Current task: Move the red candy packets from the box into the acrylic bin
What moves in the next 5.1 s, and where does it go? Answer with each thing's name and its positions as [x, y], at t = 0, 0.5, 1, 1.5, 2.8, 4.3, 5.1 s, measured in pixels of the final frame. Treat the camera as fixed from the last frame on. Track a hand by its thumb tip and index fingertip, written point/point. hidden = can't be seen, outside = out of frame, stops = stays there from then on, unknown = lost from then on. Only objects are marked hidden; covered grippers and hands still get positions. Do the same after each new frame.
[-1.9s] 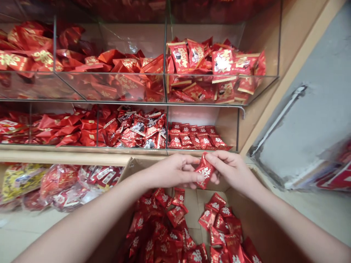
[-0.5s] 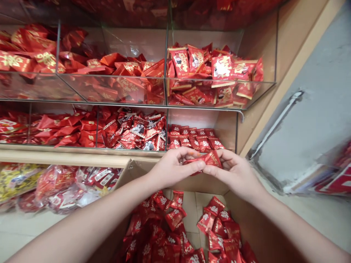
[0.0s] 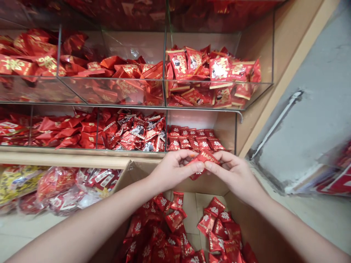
red candy packet: [202, 163] [201, 168] [203, 168] [203, 165] [203, 162] [198, 171] hidden
left hand: [205, 165]/[205, 164] [212, 173]/[212, 167] [211, 173]/[211, 173] [199, 161]/[199, 161] [205, 165]/[204, 162] [201, 163]/[201, 163] [195, 135]/[194, 132]
right hand: [206, 164]/[209, 167] [208, 159]/[208, 164] [211, 159]/[211, 164] [211, 159]/[210, 160] [211, 155]/[211, 156] [203, 165]/[206, 159] [190, 126]/[191, 127]

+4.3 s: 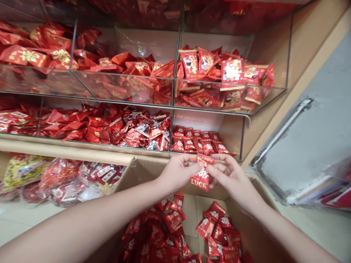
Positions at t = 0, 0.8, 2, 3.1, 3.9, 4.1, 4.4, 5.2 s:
red candy packet: [202, 172] hidden [199, 132] stops
red candy packet: hidden hidden hidden hidden [204, 168] [204, 164] [208, 152] [219, 151]
left hand: [206, 165]/[205, 165] [200, 136]/[198, 133] [184, 149]/[191, 144] [210, 218]/[218, 224] [201, 154]/[197, 166] [200, 150]/[199, 160] [200, 148]/[197, 160] [211, 152]/[209, 167]
right hand: [208, 167]/[210, 161] [195, 127]/[195, 128] [195, 200]/[193, 201] unknown

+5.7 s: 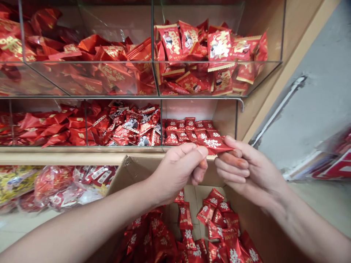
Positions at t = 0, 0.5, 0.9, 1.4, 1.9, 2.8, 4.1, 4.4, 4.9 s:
red candy packet: [214, 145] [203, 162] [189, 154] [190, 163] [201, 165] [201, 156] [199, 156] [198, 161] [201, 171]
left hand: [209, 150]/[206, 170] [213, 161]/[213, 155] [204, 153]/[199, 145] [196, 151]/[196, 154] [204, 151]/[205, 153] [209, 165]/[207, 149] [193, 135]/[190, 153] [196, 141]/[188, 158] [202, 151]/[194, 166]
right hand: [225, 138]/[243, 161] [211, 155]/[220, 169] [196, 168]/[202, 175] [203, 170]/[211, 183] [205, 176]/[203, 153] [214, 165]/[209, 153] [209, 154]/[213, 168] [203, 161]/[199, 160] [207, 167]/[204, 170]

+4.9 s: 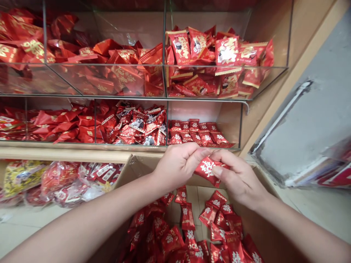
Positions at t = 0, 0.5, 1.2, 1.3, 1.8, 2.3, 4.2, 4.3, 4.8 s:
red candy packet: [209, 169] [204, 160] [202, 123] stops
left hand: [208, 151]/[200, 166] [199, 139]/[189, 157] [193, 121]/[194, 124] [199, 124]/[199, 124] [201, 131]/[198, 128] [199, 164]/[193, 165] unknown
right hand: [212, 166]/[210, 169] [210, 161]/[215, 178] [207, 122]/[209, 123] [203, 119]/[205, 122] [204, 123]/[208, 123] [202, 190]/[200, 193] [199, 228]/[198, 223] [193, 238]/[190, 227] unknown

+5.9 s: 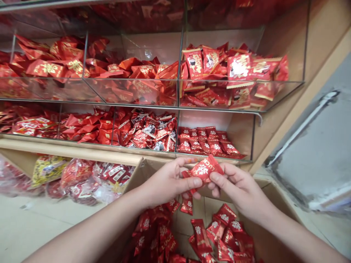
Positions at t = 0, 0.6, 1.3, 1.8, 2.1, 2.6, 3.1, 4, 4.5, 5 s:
red candy packet: [206, 169] [210, 180] [214, 171] [203, 178] [205, 179] [209, 183] [199, 187] [199, 187] [200, 191] [208, 190]
left hand: [206, 183]/[204, 166] [203, 185]/[195, 192] [195, 164]/[198, 163] [201, 173]/[196, 163] [209, 180]/[196, 159] [210, 183]/[203, 170] [213, 193]/[210, 190] [212, 188]/[208, 188] [211, 187]/[205, 189] [210, 184]/[209, 198]
right hand: [210, 175]/[207, 179] [216, 173]/[214, 177] [230, 183]/[226, 181] [216, 178]/[211, 165] [209, 179]/[206, 183] [205, 192]/[199, 183] [211, 185]/[208, 185] [213, 186]/[208, 182] [212, 186]/[209, 185] [217, 172]/[218, 183]

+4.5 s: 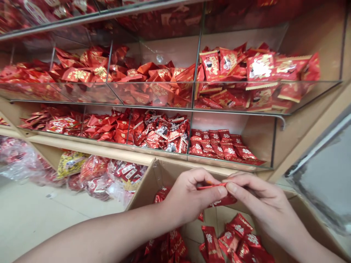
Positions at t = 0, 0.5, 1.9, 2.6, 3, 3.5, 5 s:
red candy packet: [216, 194] [224, 194] [225, 203] [215, 188] [213, 187] [211, 181] [228, 136]
left hand: [229, 190]/[222, 192] [228, 187]/[225, 203] [236, 194]/[228, 213] [221, 171]/[223, 189] [216, 169]/[216, 187] [207, 159]/[213, 177] [226, 139]/[225, 137]
right hand: [229, 190]/[225, 188] [234, 175]/[235, 188] [230, 176]/[230, 189] [219, 189]/[224, 204] [220, 189]/[226, 203] [222, 189]/[225, 202] [228, 137]/[229, 134]

